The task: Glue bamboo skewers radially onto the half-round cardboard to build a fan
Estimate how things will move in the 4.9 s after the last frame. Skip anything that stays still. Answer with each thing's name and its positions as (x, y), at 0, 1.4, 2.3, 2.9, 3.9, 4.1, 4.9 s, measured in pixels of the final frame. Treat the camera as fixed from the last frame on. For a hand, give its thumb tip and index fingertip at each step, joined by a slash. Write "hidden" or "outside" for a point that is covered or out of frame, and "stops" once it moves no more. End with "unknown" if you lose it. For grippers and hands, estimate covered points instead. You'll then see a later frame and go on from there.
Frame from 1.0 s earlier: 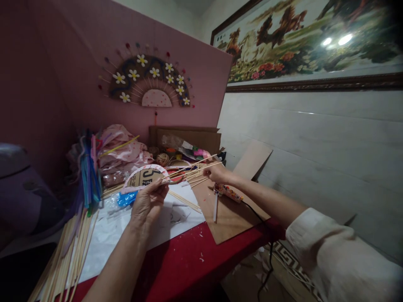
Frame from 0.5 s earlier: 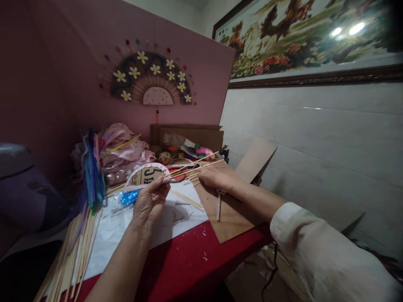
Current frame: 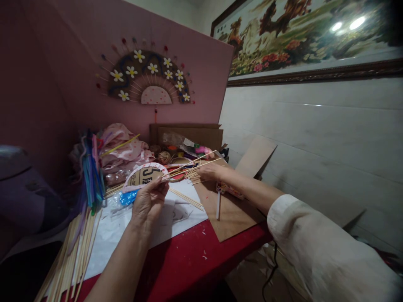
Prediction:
half-round cardboard fan base with pink trim and skewers: (147, 174) (160, 177) (157, 176) (161, 174) (155, 176) stops
left hand: (161, 180)/(159, 175) (167, 181)/(166, 178) (165, 180)/(163, 178) (170, 182)/(170, 180) (164, 179)/(164, 178) (164, 179)/(164, 178) (170, 180)/(172, 180)
right hand: (200, 174)/(200, 175) (199, 207)/(198, 212) (272, 299)/outside (191, 199)/(194, 209) outside (222, 281)/(213, 263) (201, 212)/(199, 209)

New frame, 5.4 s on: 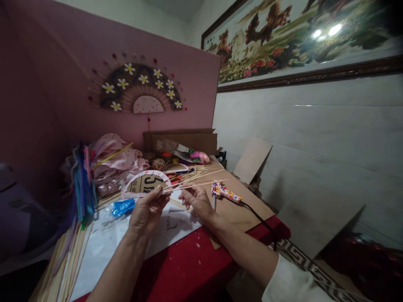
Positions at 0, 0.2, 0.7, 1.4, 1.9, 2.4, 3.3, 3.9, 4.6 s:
half-round cardboard fan base with pink trim and skewers: (148, 183) (147, 183) (154, 186) (158, 187) (159, 186) (159, 187) (156, 186) (146, 182) (145, 182)
left hand: (161, 189)/(161, 187) (161, 189)/(161, 187) (171, 191)/(170, 188) (177, 195)/(176, 192) (177, 195)/(175, 193) (178, 195)/(175, 192) (176, 193)/(173, 190) (161, 185)/(160, 186) (157, 185)/(157, 184)
right hand: (182, 190)/(181, 188) (180, 200)/(180, 193) (186, 192)/(183, 198) (189, 189)/(188, 198) (189, 189)/(187, 199) (187, 191)/(186, 195) (181, 198)/(183, 197) (198, 192)/(198, 191) (226, 192)/(224, 185)

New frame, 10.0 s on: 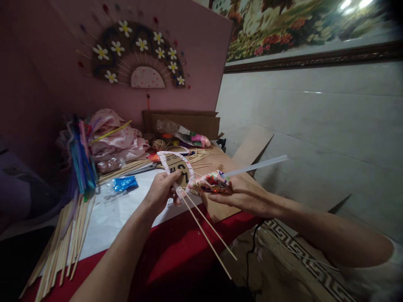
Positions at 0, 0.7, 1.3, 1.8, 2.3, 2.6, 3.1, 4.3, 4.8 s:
half-round cardboard fan base with pink trim and skewers: (177, 169) (176, 169) (176, 169) (178, 169) (178, 169) (177, 169) (161, 164) (147, 161) (147, 161)
floral-patterned hot glue gun: (211, 183) (211, 183) (212, 180) (210, 182) (209, 181) (217, 166) (221, 173) (228, 178) (228, 178)
left hand: (182, 172)/(182, 182) (182, 172)/(181, 182) (182, 172)/(182, 181) (183, 172)/(184, 182) (184, 172)/(185, 182) (183, 172)/(185, 181) (165, 164)/(168, 165) (147, 161)/(147, 157) (147, 162)/(147, 157)
right hand: (210, 197)/(200, 194) (210, 196)/(203, 197) (207, 192)/(206, 195) (206, 193)/(205, 197) (207, 192)/(210, 197) (215, 180)/(215, 184) (225, 175)/(220, 171) unknown

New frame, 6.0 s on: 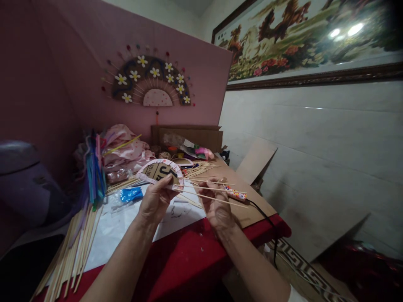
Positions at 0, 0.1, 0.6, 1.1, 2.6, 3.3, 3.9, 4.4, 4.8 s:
bamboo skewer: (205, 181) (206, 184) (209, 185) (211, 183) stops
left hand: (172, 177)/(171, 173) (172, 177)/(173, 174) (174, 177)/(173, 175) (171, 177)/(170, 175) (182, 184)/(179, 180) (178, 184)/(176, 182) (181, 184)/(177, 180) stops
right hand: (208, 182)/(211, 181) (206, 184)/(208, 182) (205, 186)/(208, 186) (210, 184)/(212, 183) (208, 185)/(208, 186) (208, 186)/(209, 186) (208, 187)/(209, 186) (209, 185)/(209, 184) (203, 187)/(201, 185)

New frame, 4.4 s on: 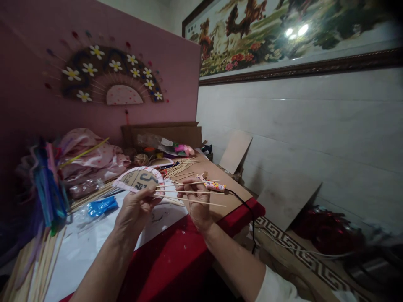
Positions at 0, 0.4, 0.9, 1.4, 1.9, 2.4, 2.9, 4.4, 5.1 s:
right hand: (185, 184)/(185, 183) (179, 187)/(177, 185) (176, 191)/(176, 185) (176, 191)/(176, 189) (175, 191)/(175, 187) (173, 190)/(172, 189) (170, 195)/(169, 194) (168, 196)/(167, 199) (168, 196)/(168, 199)

